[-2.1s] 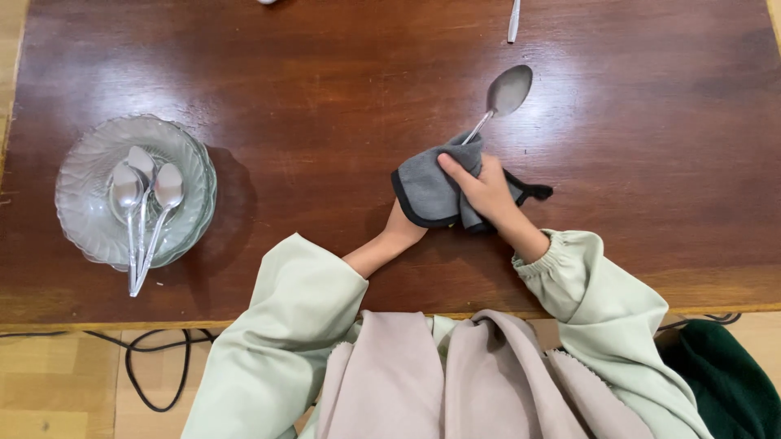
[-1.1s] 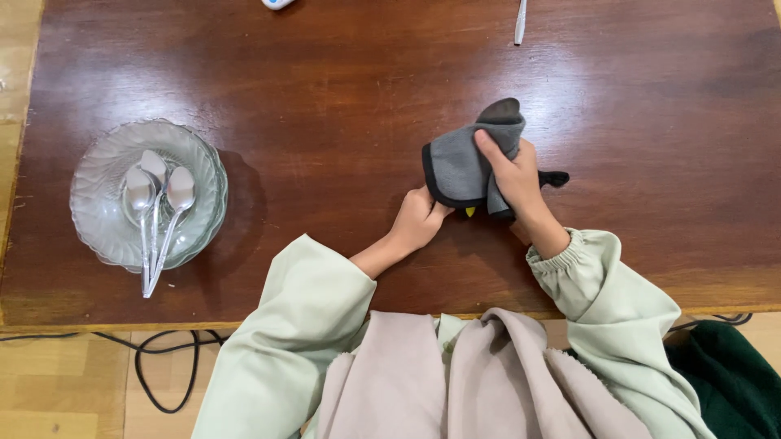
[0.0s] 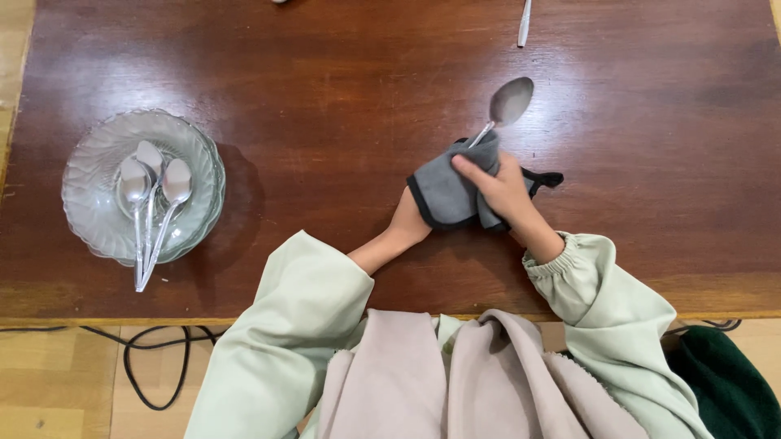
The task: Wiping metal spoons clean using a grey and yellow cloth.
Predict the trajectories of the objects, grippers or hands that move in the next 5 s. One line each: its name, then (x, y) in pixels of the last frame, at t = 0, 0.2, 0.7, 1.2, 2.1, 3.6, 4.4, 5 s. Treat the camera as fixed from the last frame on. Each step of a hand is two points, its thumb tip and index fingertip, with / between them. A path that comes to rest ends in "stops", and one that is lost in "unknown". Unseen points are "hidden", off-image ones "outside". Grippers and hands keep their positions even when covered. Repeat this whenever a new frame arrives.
metal spoon: (502, 112) (516, 115) (524, 105) (527, 107) (475, 178) (502, 101) (515, 115) (499, 120)
grey and yellow cloth: (455, 185) (474, 171) (454, 190) (455, 189) (518, 143) (481, 158) (476, 164) (462, 183)
left hand: (444, 190)/(445, 203) (442, 192)/(443, 204) (450, 183)/(453, 202) (457, 182)/(459, 203) (460, 190)/(458, 211) (443, 178)/(450, 198) (448, 188)/(449, 209) (440, 188)/(437, 214)
right hand: (454, 161)/(458, 159) (479, 140)/(479, 146) (450, 167)/(453, 161) (448, 169)/(453, 163) (540, 108)/(546, 108) (496, 114)/(489, 122) (485, 129)/(485, 148) (445, 161)/(450, 160)

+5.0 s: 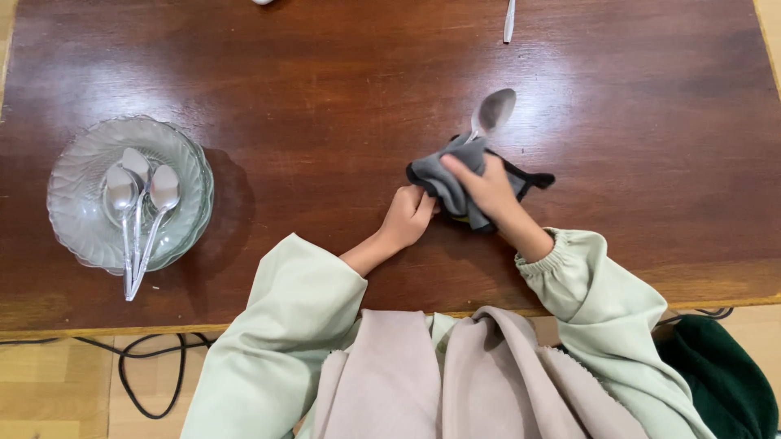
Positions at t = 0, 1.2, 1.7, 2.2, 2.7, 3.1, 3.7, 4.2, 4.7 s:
metal spoon: (488, 119) (505, 118) (517, 109) (537, 99) (516, 82) (535, 104) (458, 183) (469, 185) (500, 118)
grey and yellow cloth: (454, 183) (464, 172) (478, 163) (467, 169) (453, 186) (488, 157) (501, 145) (513, 142) (467, 170)
left hand: (432, 189)/(430, 214) (436, 188)/(436, 212) (439, 185)/(444, 210) (438, 188)/(437, 210) (443, 194)/(439, 216) (449, 194)/(443, 216) (451, 193)/(439, 222) (456, 199)/(442, 226) (450, 195)/(438, 226)
right hand: (436, 161)/(442, 160) (471, 132)/(471, 158) (493, 119)/(491, 139) (472, 131)/(471, 142) (445, 164)/(445, 162) (506, 115)/(503, 133) (523, 109)/(518, 130) (533, 108)/(535, 121) (462, 141)/(471, 158)

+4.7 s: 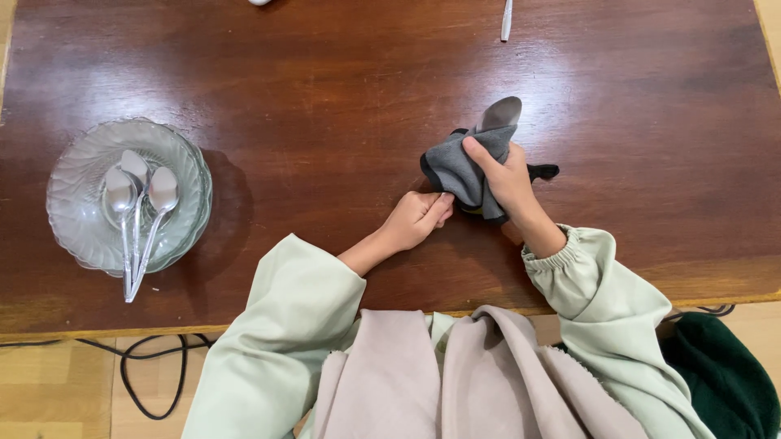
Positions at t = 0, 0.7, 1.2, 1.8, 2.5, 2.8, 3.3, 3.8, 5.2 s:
metal spoon: (498, 117) (516, 121) (510, 114) (501, 114) (527, 111) (521, 114) (529, 108) (523, 110) (504, 113)
grey and yellow cloth: (465, 169) (470, 168) (459, 171) (450, 186) (474, 172) (466, 171) (481, 161) (469, 171) (477, 158)
left hand: (449, 195)/(437, 226) (450, 190)/(441, 219) (434, 183)/(430, 210) (436, 187)/(433, 218) (434, 184)/(442, 208) (434, 181)/(438, 208) (440, 181)/(443, 210) (435, 183)/(436, 210) (439, 183)/(443, 203)
right hand: (460, 140)/(469, 158) (486, 126)/(481, 160) (466, 139)/(477, 172) (435, 169)/(440, 176) (478, 134)/(482, 141) (470, 134)/(473, 143) (488, 122)/(488, 134) (479, 128)/(483, 147) (482, 121)/(486, 130)

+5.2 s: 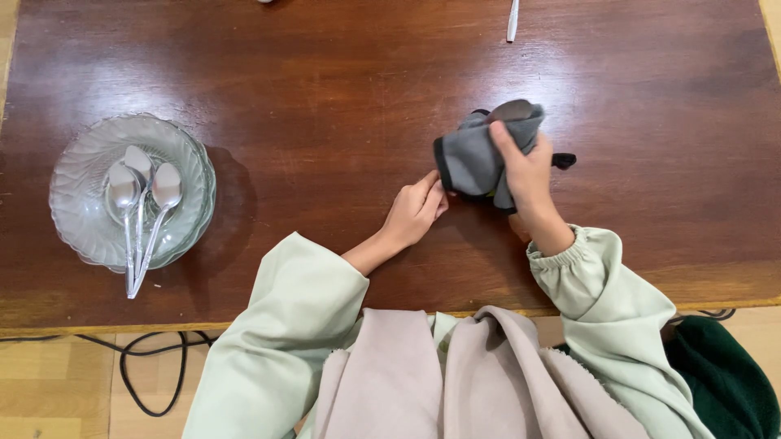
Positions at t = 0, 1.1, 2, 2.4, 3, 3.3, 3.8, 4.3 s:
metal spoon: (509, 112) (503, 120) (506, 119) (513, 116) (499, 117) (528, 113) (506, 121) (498, 122)
grey and yellow cloth: (481, 157) (469, 164) (466, 172) (471, 168) (454, 188) (488, 163) (456, 179) (449, 185)
left hand: (442, 182)/(446, 202) (446, 187)/(446, 213) (440, 197)/(441, 221) (441, 192)/(439, 220) (445, 191)/(440, 220) (447, 189)/(443, 218) (445, 190)/(442, 220) (446, 195)/(439, 223)
right hand: (486, 121)/(491, 130) (478, 131)/(480, 157) (473, 133)/(475, 162) (486, 129)/(487, 159) (444, 161)/(448, 166) (505, 124)/(506, 137) (457, 140)/(456, 163) (444, 156)/(443, 176)

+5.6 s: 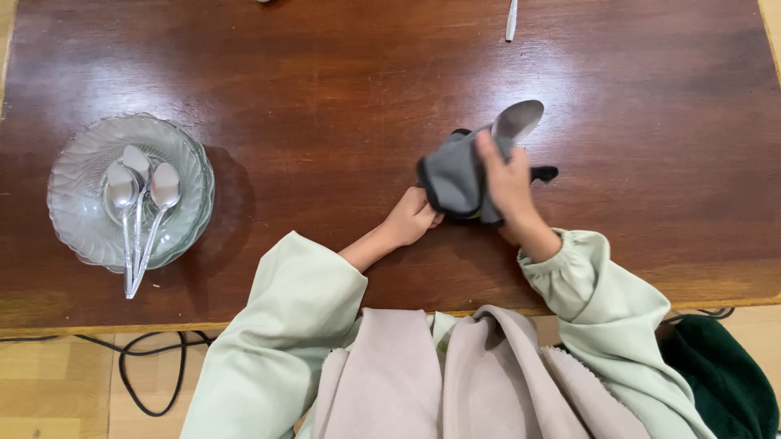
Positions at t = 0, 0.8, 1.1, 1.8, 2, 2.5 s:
metal spoon: (511, 126) (461, 182) (522, 118) (467, 190) (517, 123) (461, 191)
grey and yellow cloth: (463, 174) (512, 145) (482, 163) (508, 151) (468, 171) (496, 153)
right hand: (477, 137)/(472, 145) (534, 105)/(535, 130) (486, 129)/(494, 142) (528, 113)/(529, 120) (464, 137)/(468, 147) (510, 115)/(505, 145)

